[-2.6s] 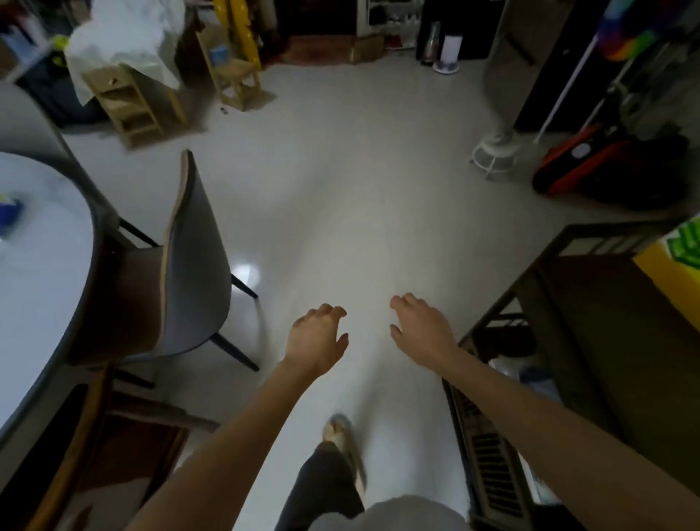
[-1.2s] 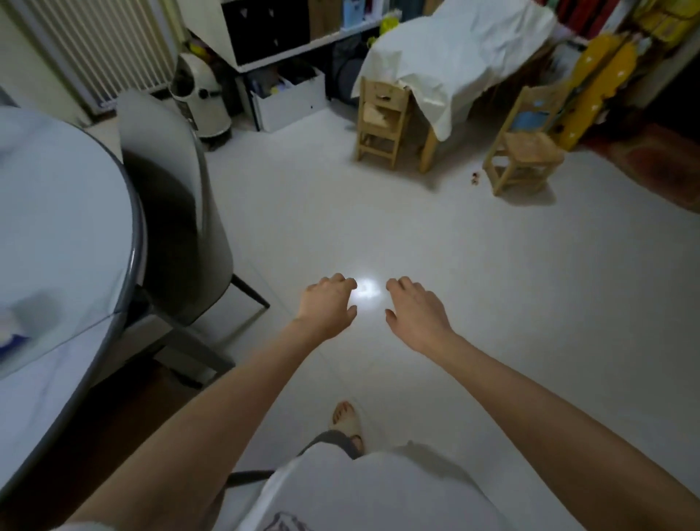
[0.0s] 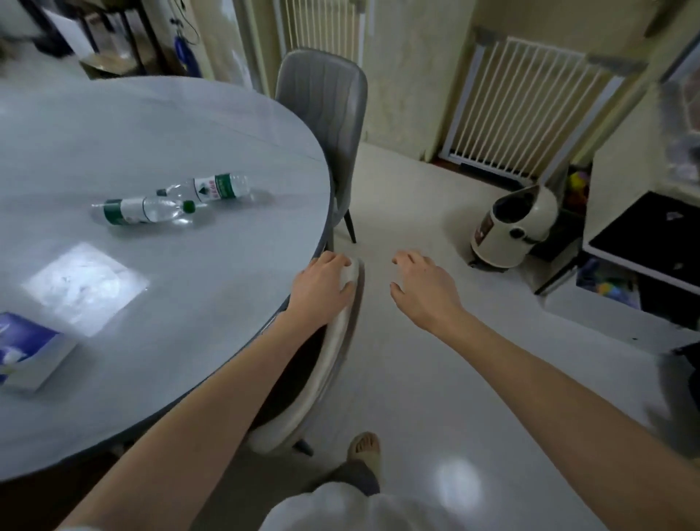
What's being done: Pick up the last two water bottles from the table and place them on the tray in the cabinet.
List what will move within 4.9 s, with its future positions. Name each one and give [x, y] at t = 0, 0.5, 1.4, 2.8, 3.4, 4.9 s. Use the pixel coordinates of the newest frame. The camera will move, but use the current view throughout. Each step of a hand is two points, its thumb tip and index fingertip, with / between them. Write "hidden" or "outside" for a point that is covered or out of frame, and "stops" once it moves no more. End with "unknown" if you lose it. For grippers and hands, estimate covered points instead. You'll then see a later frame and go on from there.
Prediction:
clear water bottle with green cap: [140, 210] [140, 210] [140, 210] [181, 198] [299, 65] outside
clear water bottle with green cap: [208, 188] [208, 188] [195, 187] [216, 165] [328, 49] outside
left hand: [349, 278]/[347, 261] [324, 197]/[313, 189] [193, 208]/[170, 207] [173, 178]/[176, 200] [298, 50]/[302, 69] outside
right hand: [394, 277]/[395, 254] [364, 176]/[357, 165] [213, 199]/[194, 179] [209, 171]/[209, 159] [319, 48]/[321, 40] outside

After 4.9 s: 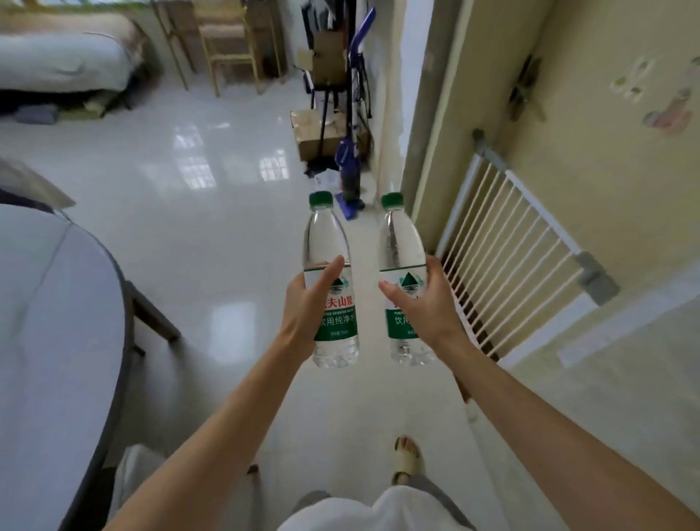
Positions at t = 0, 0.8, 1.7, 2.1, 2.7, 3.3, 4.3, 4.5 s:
clear water bottle with green cap: [330, 282] [220, 91] [96, 31] [37, 15] outside outside outside outside
clear water bottle with green cap: [404, 282] [261, 63] [117, 6] outside outside outside outside outside
left hand: [343, 263]/[346, 270] [222, 77]/[227, 91] [94, 23]/[100, 31] [34, 7]/[41, 17] outside outside outside outside
right hand: [380, 281]/[405, 256] [257, 90]/[268, 83] [120, 31]/[125, 25] [57, 11]/[63, 6] outside outside outside outside

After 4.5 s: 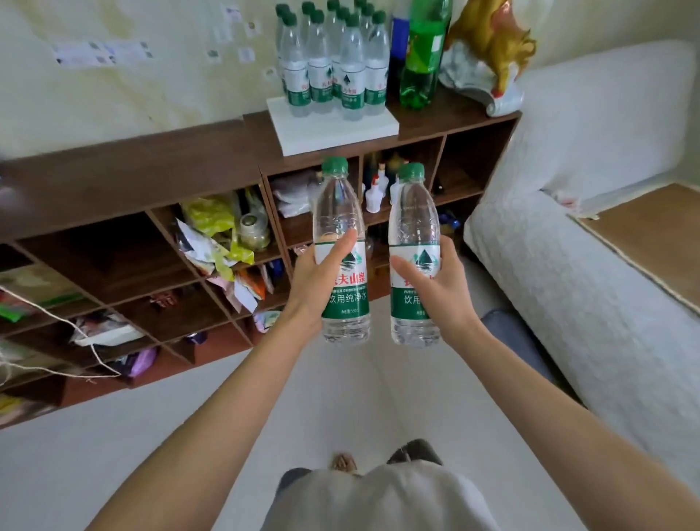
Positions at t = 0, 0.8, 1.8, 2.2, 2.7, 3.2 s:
clear water bottle with green cap: [341, 254] [302, 88] [296, 87] [299, 84] [303, 80] [303, 79]
clear water bottle with green cap: [415, 257] [350, 58] [322, 23] stops
left hand: [356, 234]/[356, 240] [312, 74]/[302, 79] [310, 106]/[294, 91] [311, 102]/[294, 89] stops
right hand: [391, 258]/[416, 238] [338, 79]/[351, 63] [318, 67]/[317, 23] [323, 65]/[324, 21] stops

